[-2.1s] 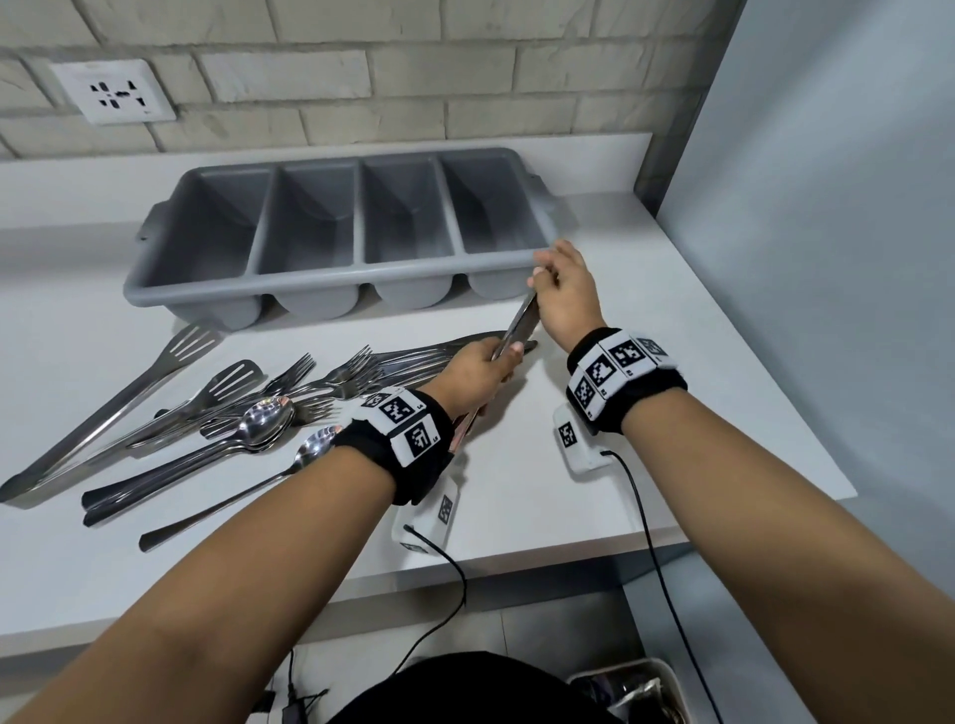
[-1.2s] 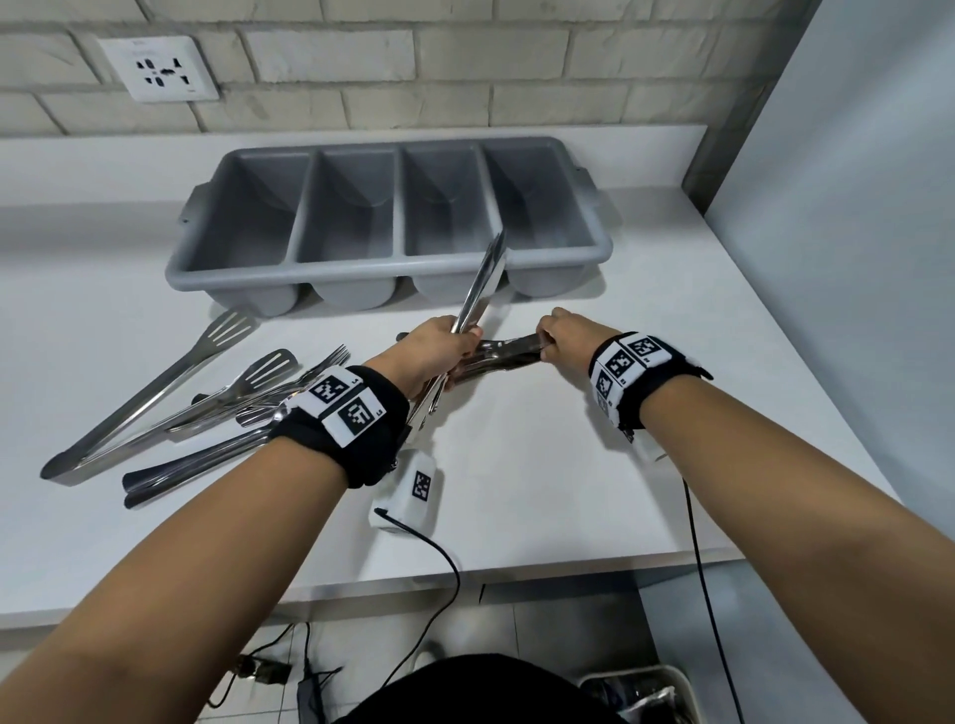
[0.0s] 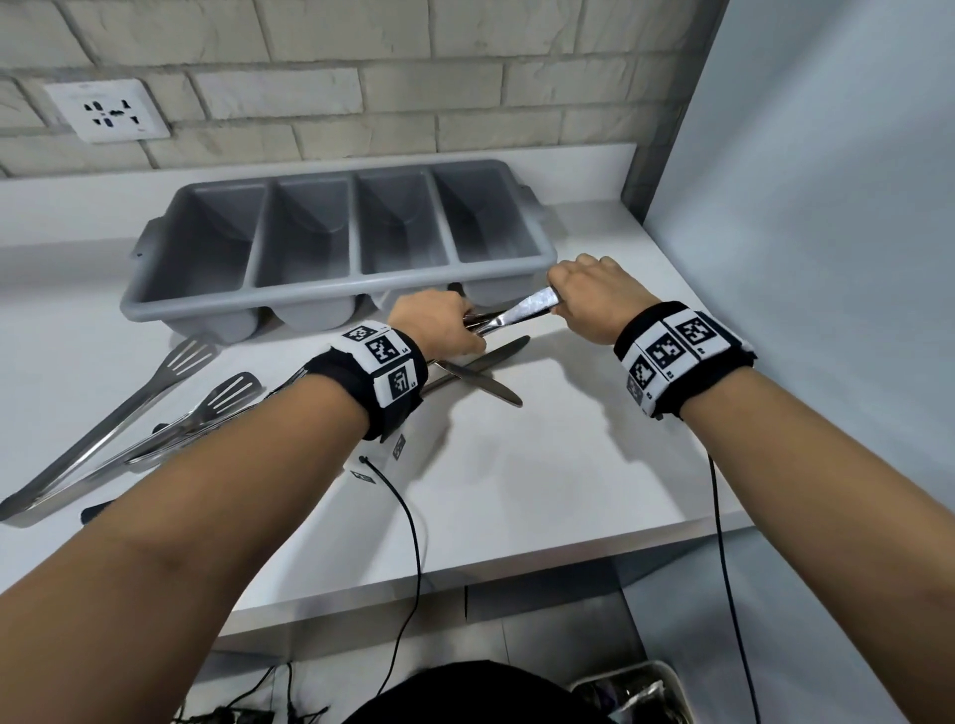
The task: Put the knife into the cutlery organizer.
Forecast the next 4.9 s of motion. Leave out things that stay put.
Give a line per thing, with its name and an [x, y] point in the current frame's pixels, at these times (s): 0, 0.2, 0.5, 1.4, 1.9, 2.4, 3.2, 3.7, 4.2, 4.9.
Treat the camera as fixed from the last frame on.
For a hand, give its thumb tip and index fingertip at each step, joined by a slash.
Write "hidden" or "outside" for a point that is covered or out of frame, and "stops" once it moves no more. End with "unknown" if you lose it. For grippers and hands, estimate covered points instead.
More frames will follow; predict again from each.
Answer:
bunch of steel table knives: [483, 321] [484, 316] [441, 297] [436, 316] [466, 317] [477, 313] [436, 257] [386, 237] [395, 255] [313, 215]
left hand: [483, 339]/[470, 332] [478, 340]/[462, 341] [456, 333]/[455, 339] [454, 344]/[453, 342] [483, 343]/[481, 328] [498, 337]/[487, 336] [459, 247]/[457, 253] [389, 200]/[392, 218] [419, 227]/[423, 247] [366, 240]/[352, 234]
right hand: [553, 298]/[555, 286] [549, 298]/[544, 244] [528, 327]/[540, 300] [514, 365]/[511, 355] [547, 309]/[532, 310] [521, 264]/[497, 241] [486, 297]/[451, 325] [477, 326]/[462, 380] [471, 268]/[438, 303] [352, 309]/[341, 303]

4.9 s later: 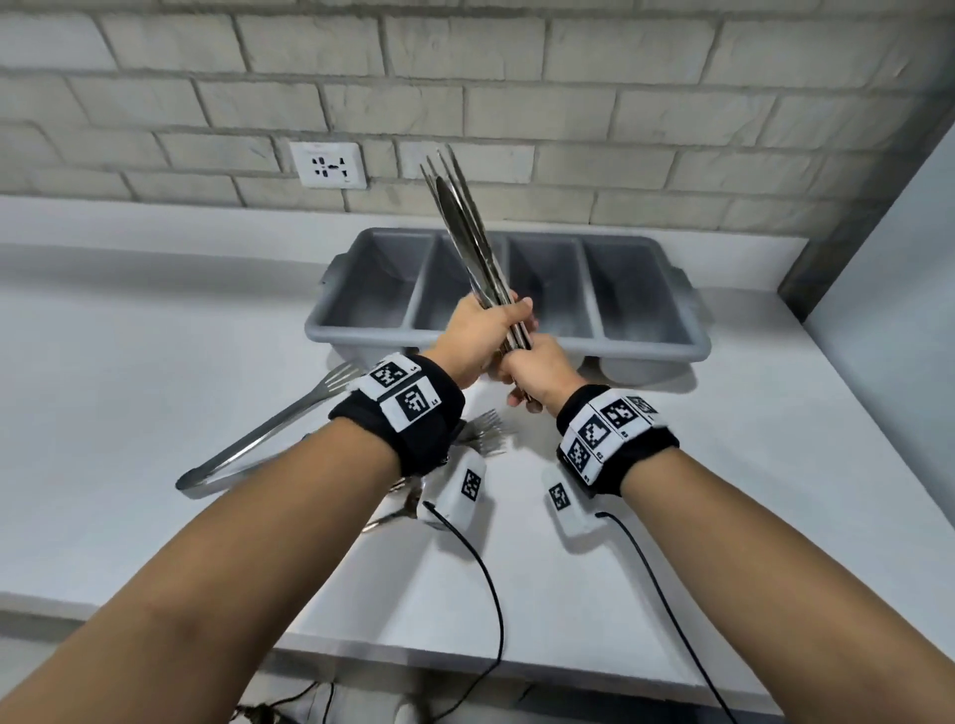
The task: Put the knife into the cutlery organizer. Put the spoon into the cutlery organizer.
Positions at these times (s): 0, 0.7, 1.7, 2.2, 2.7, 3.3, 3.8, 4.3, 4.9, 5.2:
bunch of steel table knives: [488, 279] [382, 248] hidden hidden [413, 283] hidden hidden [407, 297] stops
bunch of steel spoons: [400, 505] [400, 505] [400, 505] [400, 505] [400, 505] [400, 505] [400, 505] [310, 516] [301, 498] [310, 492]
left hand: [529, 308]/[520, 302] [376, 233]/[377, 239] unknown
right hand: [501, 369]/[492, 361] [346, 296]/[348, 282] unknown

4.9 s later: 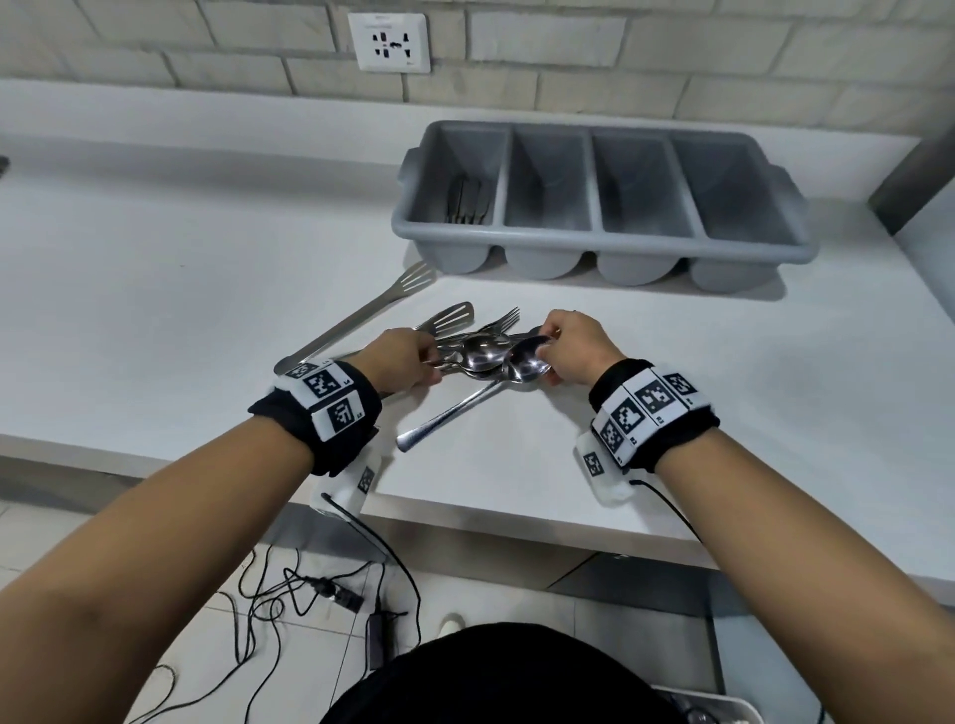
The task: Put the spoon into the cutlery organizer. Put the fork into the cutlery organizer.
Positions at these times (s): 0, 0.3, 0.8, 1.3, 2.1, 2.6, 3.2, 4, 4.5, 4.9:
bunch of steel spoons: [455, 360] [468, 354] [475, 346] [487, 330] [517, 326] [512, 221] [545, 162] [540, 220] [538, 199] [538, 199]
bunch of steel forks: [492, 328] [492, 328] [492, 328] [492, 328] [492, 328] [492, 328] [492, 328] [492, 328] [510, 343] [507, 345]
left hand: [437, 375]/[434, 368] [452, 363]/[461, 359] [470, 341]/[483, 346] [487, 309]/[501, 318] [521, 293]/[534, 309] [527, 214]/[536, 216] [555, 178]/[564, 174] [544, 163]/[547, 164] [488, 314]/[495, 319] [472, 337]/[472, 336]
right hand: [548, 351]/[539, 348] [545, 341]/[535, 336] [536, 316]/[527, 316] [577, 275]/[576, 276] [562, 250]/[556, 239] [513, 268]/[498, 284] [554, 188]/[550, 192] [558, 191]/[549, 183] [534, 335]/[555, 299] [529, 362]/[549, 333]

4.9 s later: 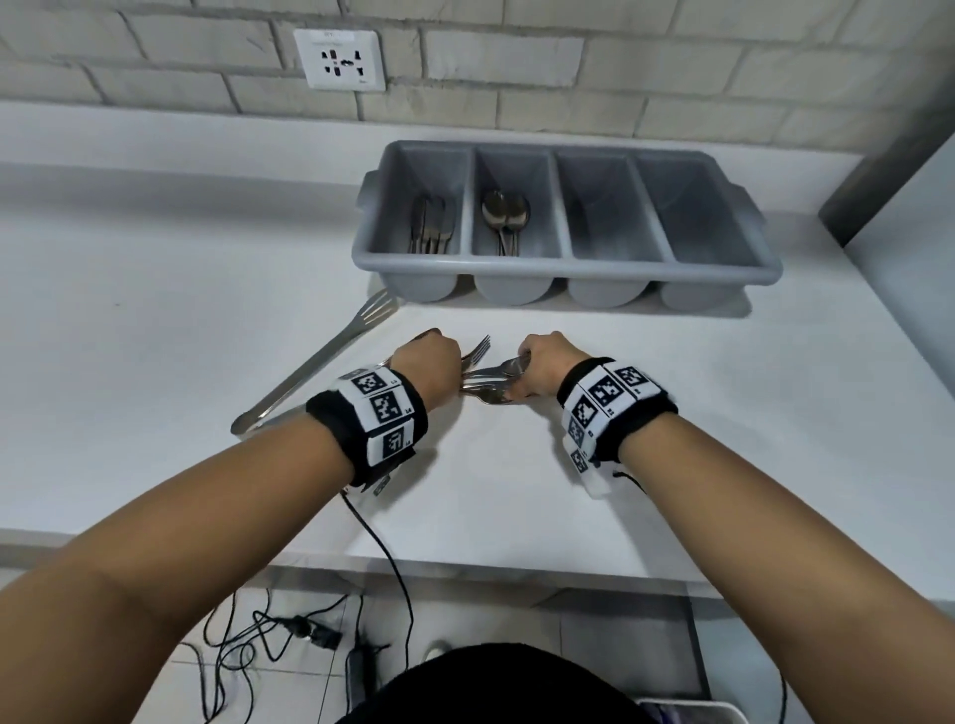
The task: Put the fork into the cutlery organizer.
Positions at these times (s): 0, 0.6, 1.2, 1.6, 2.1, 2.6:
bunch of steel forks: [480, 378] [505, 359] [503, 319] [524, 257] [613, 198] [596, 212]
left hand: [444, 373]/[443, 370] [494, 345]/[494, 346] [518, 316]/[523, 310] [530, 248]/[536, 240] [620, 222]/[630, 224] [609, 198]/[594, 218]
right hand: [505, 398]/[523, 363] [557, 353]/[555, 348] [576, 286]/[569, 288] [505, 324]/[506, 316] [607, 249]/[591, 238] [600, 237]/[597, 245]

